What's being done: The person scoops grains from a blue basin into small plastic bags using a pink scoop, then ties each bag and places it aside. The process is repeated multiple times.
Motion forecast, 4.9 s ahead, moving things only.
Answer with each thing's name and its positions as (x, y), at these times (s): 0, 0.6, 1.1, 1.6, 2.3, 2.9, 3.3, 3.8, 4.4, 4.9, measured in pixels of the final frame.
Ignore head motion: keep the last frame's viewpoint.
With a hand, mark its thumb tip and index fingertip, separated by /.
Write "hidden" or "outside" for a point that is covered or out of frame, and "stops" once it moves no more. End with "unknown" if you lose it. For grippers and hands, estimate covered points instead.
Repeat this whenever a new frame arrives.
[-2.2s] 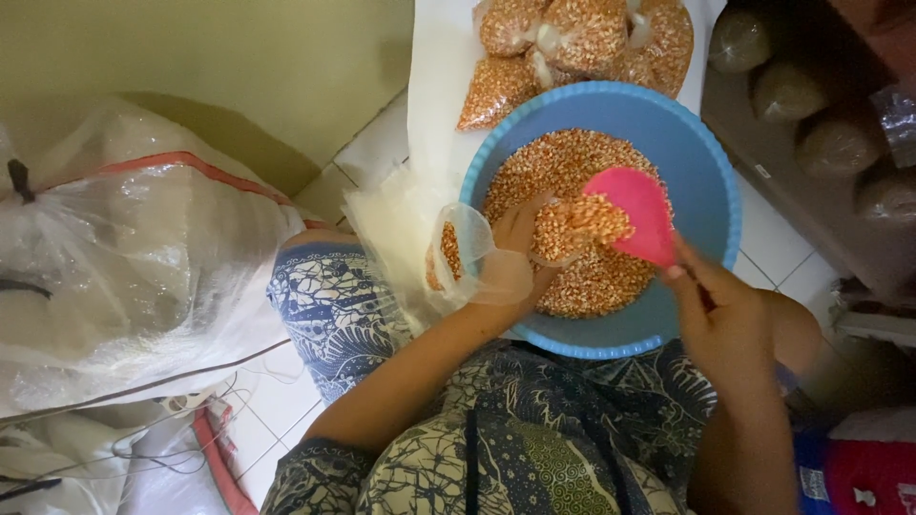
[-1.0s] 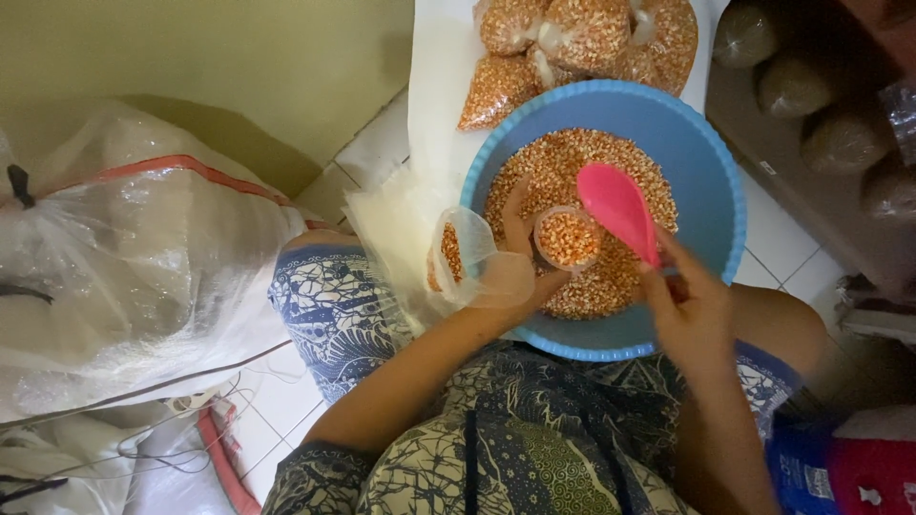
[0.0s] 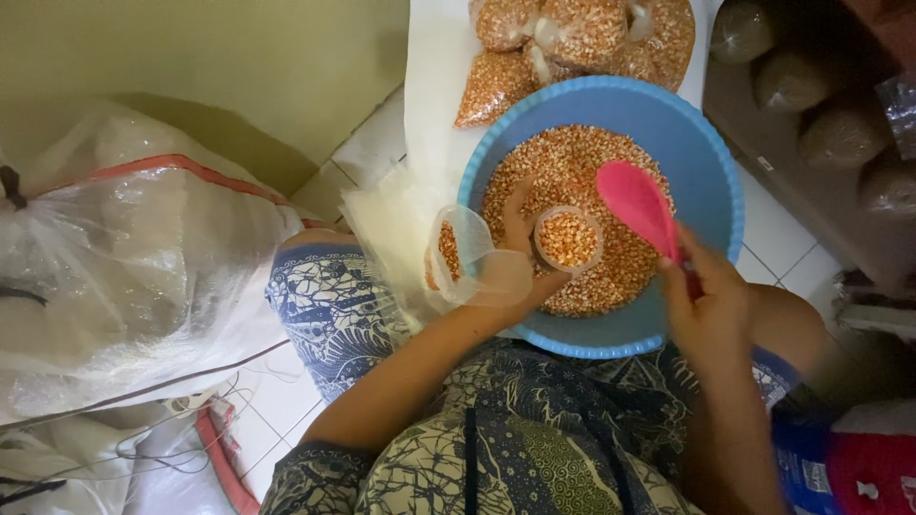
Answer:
pink plastic scoop: (641, 210) (620, 221) (574, 229) stops
clear plastic measuring cup: (567, 240) (559, 237) (604, 266) (618, 255) (484, 257) (480, 253) (478, 251) stops
open clear plastic bag partly filled with corn: (462, 257) (462, 257) (462, 257) (462, 257) (432, 264) (424, 267) (424, 263) (424, 256) stops
left hand: (573, 271)/(525, 181) (574, 266)/(521, 178) (607, 316)/(590, 228) (411, 261)/(418, 245) (430, 272)/(453, 214) (429, 274)/(446, 213) (427, 274)/(444, 212) (428, 271)/(439, 208) stops
right hand: (664, 263)/(675, 223) (665, 270)/(657, 236) (597, 312)/(628, 233) (588, 310)/(632, 207) (466, 306)/(501, 200) (469, 304)/(500, 214) (469, 301)/(503, 224) (477, 293)/(510, 221) (476, 292)/(514, 211) (477, 291)/(513, 205)

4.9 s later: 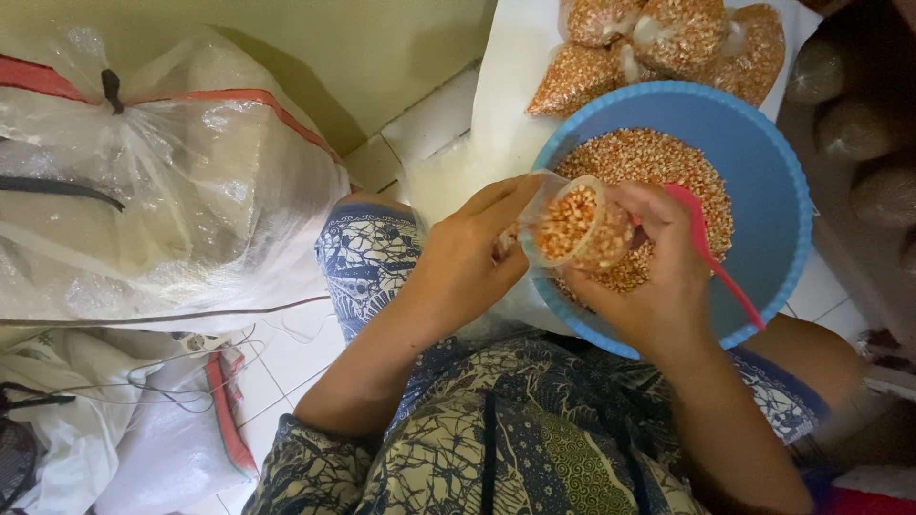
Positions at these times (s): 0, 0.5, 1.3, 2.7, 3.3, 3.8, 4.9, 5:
clear plastic measuring cup: (581, 225) (585, 225) (587, 228) (588, 229) (584, 230) (582, 232) (723, 220) (781, 229)
open clear plastic bag partly filled with corn: (524, 226) (526, 225) (528, 227) (527, 226) (527, 227) (527, 226) (549, 224) (529, 226)
left hand: (523, 237)/(552, 180) (529, 243)/(554, 180) (518, 246)/(552, 180) (507, 250)/(549, 181) (505, 249)/(545, 182) (520, 243)/(553, 180) (593, 295)/(591, 240) (647, 405)/(672, 345)
right hand: (566, 269)/(624, 189) (566, 270)/(616, 191) (566, 268)/(606, 200) (563, 269)/(607, 193) (566, 263)/(605, 195) (567, 268)/(590, 210) (678, 257)/(737, 186) (722, 252)/(790, 199)

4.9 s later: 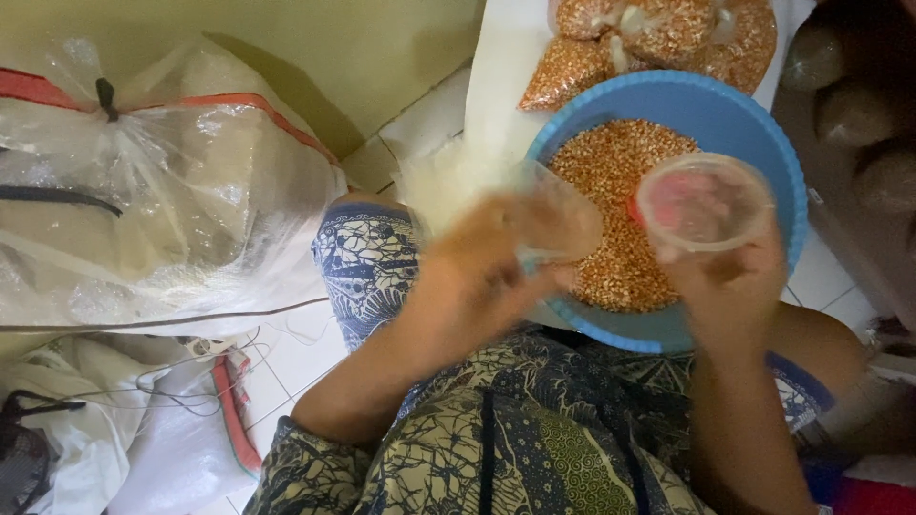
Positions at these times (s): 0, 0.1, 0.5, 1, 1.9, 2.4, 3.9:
pink plastic scoop: (666, 212) (666, 212) (666, 212) (707, 167) (691, 188) (734, 181) (660, 235)
clear plastic measuring cup: (703, 209) (760, 216) (655, 243) (603, 206) (598, 212) (597, 213) (614, 207)
open clear plastic bag partly filled with corn: (540, 219) (519, 222) stops
left hand: (572, 286)/(569, 232) (628, 393)/(654, 334) (673, 299)/(663, 200) (643, 251)/(622, 180) (550, 239)/(538, 194) (546, 236)/(535, 194) (618, 225)/(605, 168)
right hand: (660, 247)/(716, 174) (703, 241)/(769, 185) (633, 279)/(675, 217) (719, 235)/(736, 195) (721, 253)/(732, 209) (754, 241)/(760, 195) (675, 270)/(664, 252)

